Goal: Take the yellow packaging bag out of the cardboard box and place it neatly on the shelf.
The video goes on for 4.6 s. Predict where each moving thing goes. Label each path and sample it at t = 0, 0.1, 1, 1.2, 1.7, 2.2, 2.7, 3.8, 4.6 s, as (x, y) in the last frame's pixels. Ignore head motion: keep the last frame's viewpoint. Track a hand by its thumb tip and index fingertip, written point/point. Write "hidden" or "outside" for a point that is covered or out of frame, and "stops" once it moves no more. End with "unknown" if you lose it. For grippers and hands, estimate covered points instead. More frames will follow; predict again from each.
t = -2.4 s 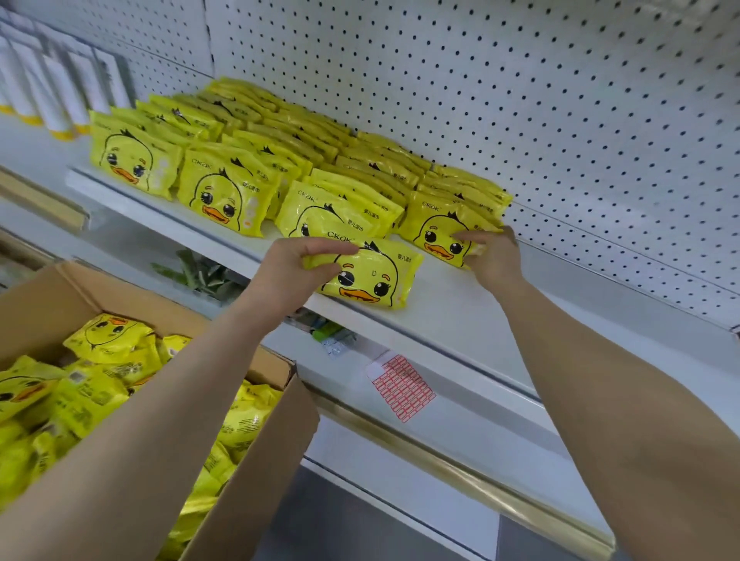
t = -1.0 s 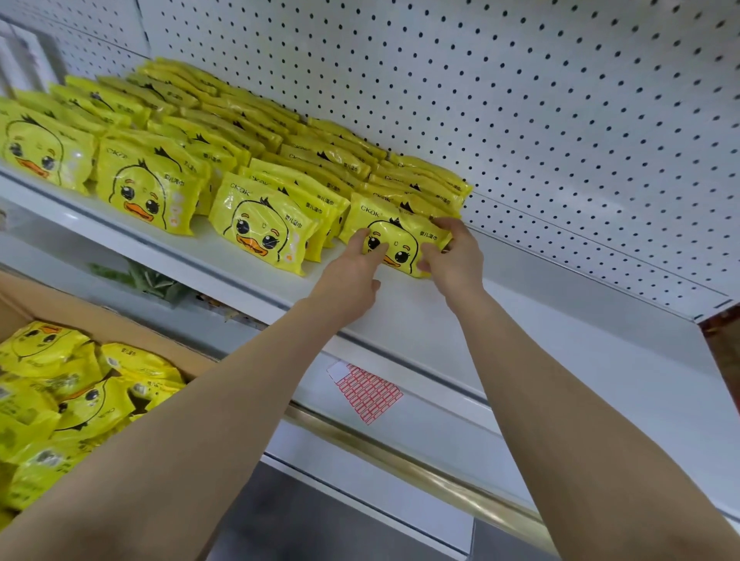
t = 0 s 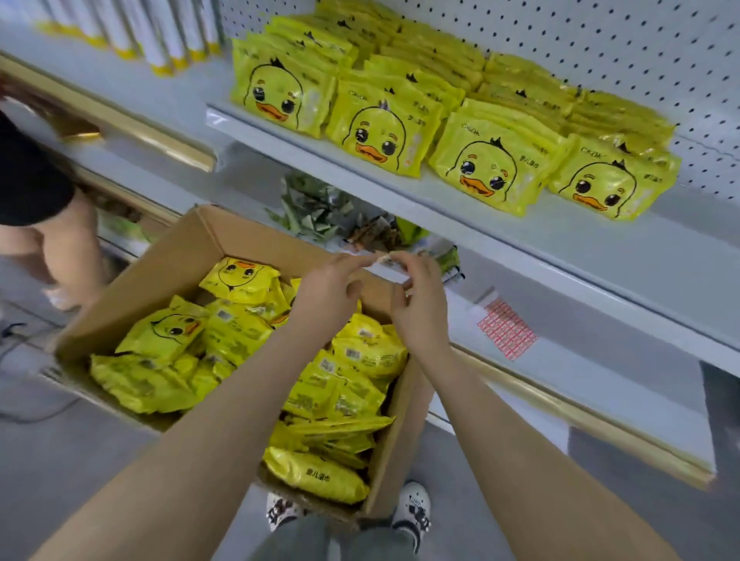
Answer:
yellow duck wipes pack: hidden hidden (248, 346) (242, 341) (282, 350) (287, 363) (265, 367) (276, 342) (373, 250)
yellow duck wipes pack: (318, 382) (318, 382) (282, 382) (278, 369) (306, 351) (324, 380) (315, 378) (332, 346) (477, 277)
left hand: (357, 284)/(372, 261) (318, 303)/(331, 280) (237, 342)/(257, 316) (238, 332)/(252, 326) (280, 329)/(285, 303) (284, 358)/(305, 312) (252, 330)/(243, 317) (258, 353)/(266, 322) (348, 274)/(368, 229)
right hand: (400, 284)/(390, 253) (369, 297)/(360, 267) (290, 386)/(295, 356) (294, 370)/(297, 356) (319, 375)/(317, 363) (338, 373)/(316, 336) (320, 374)/(298, 343) (347, 341)/(331, 330) (495, 283)/(493, 261)

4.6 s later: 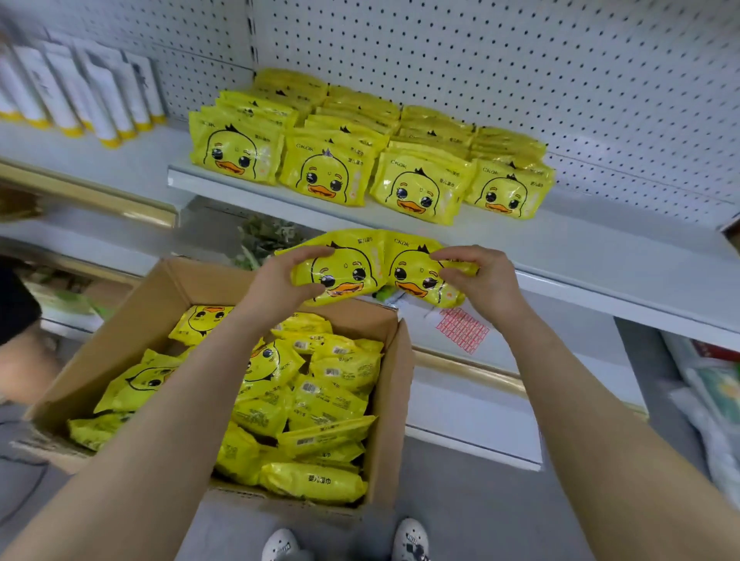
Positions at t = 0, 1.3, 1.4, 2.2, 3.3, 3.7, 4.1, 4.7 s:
yellow duck wipes pack: (339, 267) (463, 231) (467, 230) (492, 215) (509, 211) stops
yellow duck wipes pack: (425, 271) (497, 202) (501, 202) (516, 182) hidden hidden hidden hidden
yellow duck wipes pack: (269, 364) (269, 364) (269, 364) (269, 364) (269, 364) (269, 364) (271, 357) (257, 379)
yellow duck wipes pack: (303, 324) (303, 324) (303, 324) (303, 324) (303, 324) (303, 324) (287, 321) (309, 348)
left hand: (323, 287)/(334, 247) (464, 239)/(482, 205) (468, 238)/(488, 205) (484, 236)/(499, 210) (385, 274)/(392, 249) (265, 360)/(269, 330) (256, 375)/(251, 343) (255, 379)/(235, 363)
right hand: (440, 274)/(434, 256) (532, 213)/(517, 196) (533, 204)/(521, 191) (526, 212)/(532, 193) (430, 271)/(422, 244) (320, 353)/(307, 324) (314, 339)/(292, 309) (337, 341)/(320, 337)

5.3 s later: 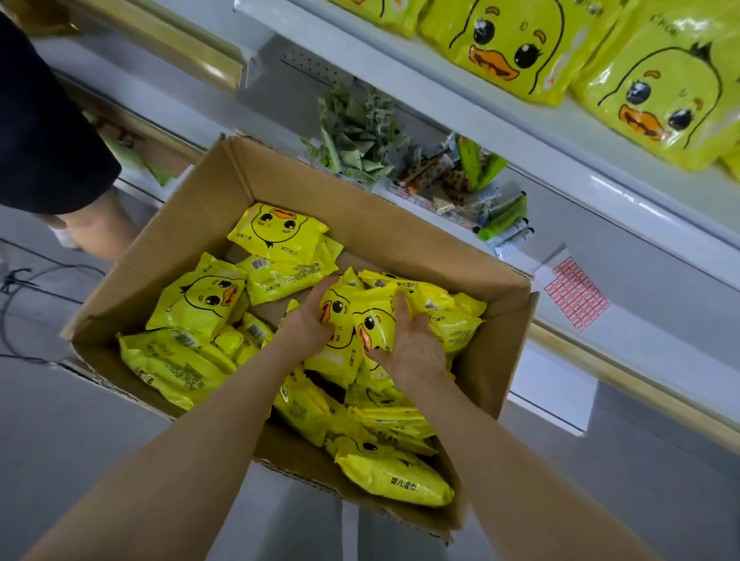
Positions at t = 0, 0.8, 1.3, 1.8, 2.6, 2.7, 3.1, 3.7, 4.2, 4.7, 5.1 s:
yellow duck wipes pack: (335, 330) (342, 359) (359, 327) (490, 270) (694, 224) (698, 219) (736, 220) outside outside outside outside
yellow duck wipes pack: (377, 324) (395, 326) (445, 298) (637, 250) outside outside outside outside outside hidden hidden
left hand: (330, 327)/(336, 274) (338, 338)/(340, 319) (342, 324)/(355, 282) (475, 281)/(515, 226) (727, 233)/outside (738, 230)/outside outside outside outside (567, 234)/(581, 180) (352, 311)/(354, 272)
right hand: (371, 350)/(402, 291) (413, 333)/(409, 298) (464, 308)/(449, 302) (669, 279)/(669, 255) outside outside outside outside outside (626, 225)/(652, 172) (400, 306)/(399, 262)

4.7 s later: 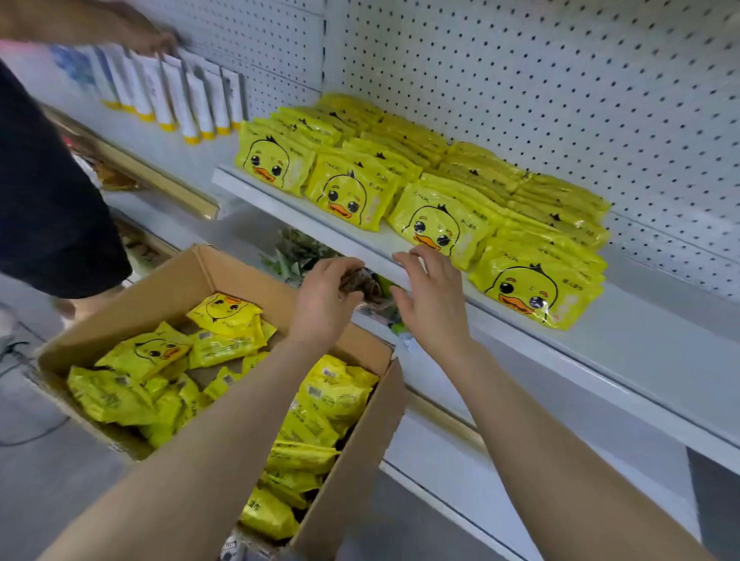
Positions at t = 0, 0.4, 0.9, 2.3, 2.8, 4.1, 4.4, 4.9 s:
yellow duck wipes pack: hidden (221, 396) (215, 386) (239, 380) (233, 390) (436, 440) (596, 402) (700, 322)
yellow duck wipes pack: hidden (277, 405) (265, 424) (286, 393) (275, 414) (548, 426) (687, 395) outside
left hand: (359, 294)/(360, 264) (241, 354)/(250, 327) (183, 421)/(219, 419) (240, 397)/(250, 356) (232, 404)/(251, 374) (416, 436)/(411, 364) (555, 391)/(558, 323) (661, 330)/(668, 272)
right hand: (395, 291)/(399, 261) (278, 353)/(283, 323) (273, 442)/(282, 415) (296, 393)/(331, 373) (292, 417)/(283, 367) (567, 450)/(579, 416) (708, 425)/(728, 395) outside

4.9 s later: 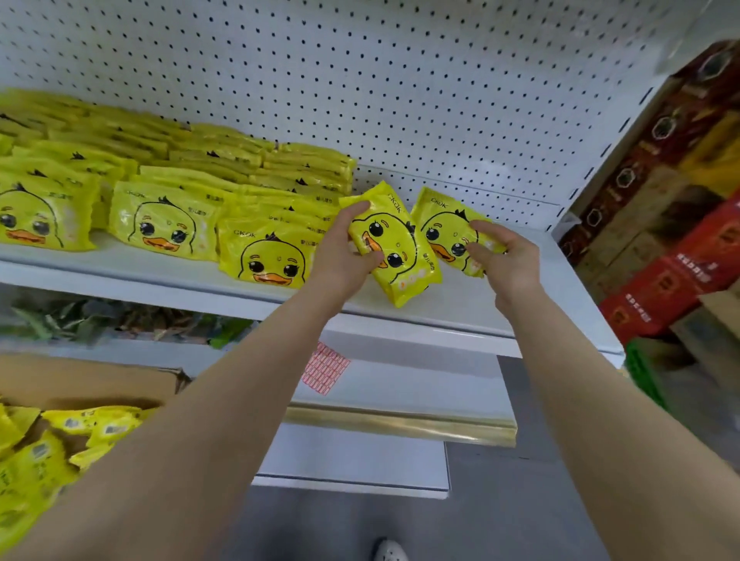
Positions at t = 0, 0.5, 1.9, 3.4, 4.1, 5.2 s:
yellow duck wipes pack: (390, 243) (403, 230) (395, 193) hidden hidden hidden
yellow duck wipes pack: (453, 234) (421, 197) (395, 170) hidden hidden hidden
yellow duck wipes pack: hidden hidden hidden hidden (60, 521) (75, 493)
left hand: (383, 259)/(371, 207) (391, 237)/(378, 206) (392, 221)/(380, 199) outside outside outside
right hand: (468, 244)/(474, 221) (440, 203)/(434, 190) (416, 200)/(417, 184) (12, 436)/outside (77, 534)/(63, 491) (84, 475)/(50, 451)

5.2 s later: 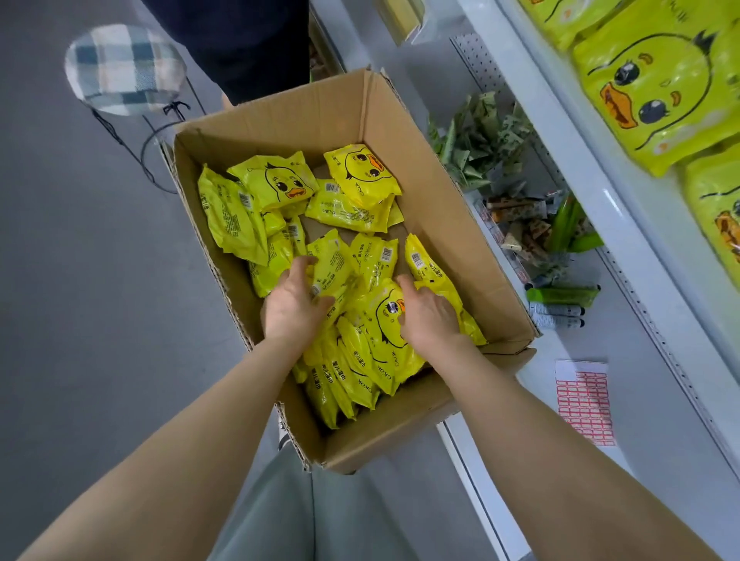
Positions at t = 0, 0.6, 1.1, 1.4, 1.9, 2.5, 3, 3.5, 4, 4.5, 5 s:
yellow duck wipes pack: (327, 278) (364, 317) (354, 306) (349, 311) (348, 335) (481, 439) outside outside outside outside outside
yellow duck wipes pack: (391, 324) (396, 347) (411, 320) (409, 338) (418, 366) outside outside hidden outside outside outside
left hand: (330, 295)/(310, 259) (353, 317)/(343, 291) (358, 311)/(336, 243) (354, 313)/(351, 269) (344, 330)/(347, 286) (469, 444)/(492, 388) outside outside outside outside outside
right hand: (404, 319)/(402, 278) (398, 324)/(389, 275) (430, 288)/(420, 285) (423, 325)/(398, 316) (434, 346)/(430, 319) (608, 509)/(636, 486) outside outside outside outside outside

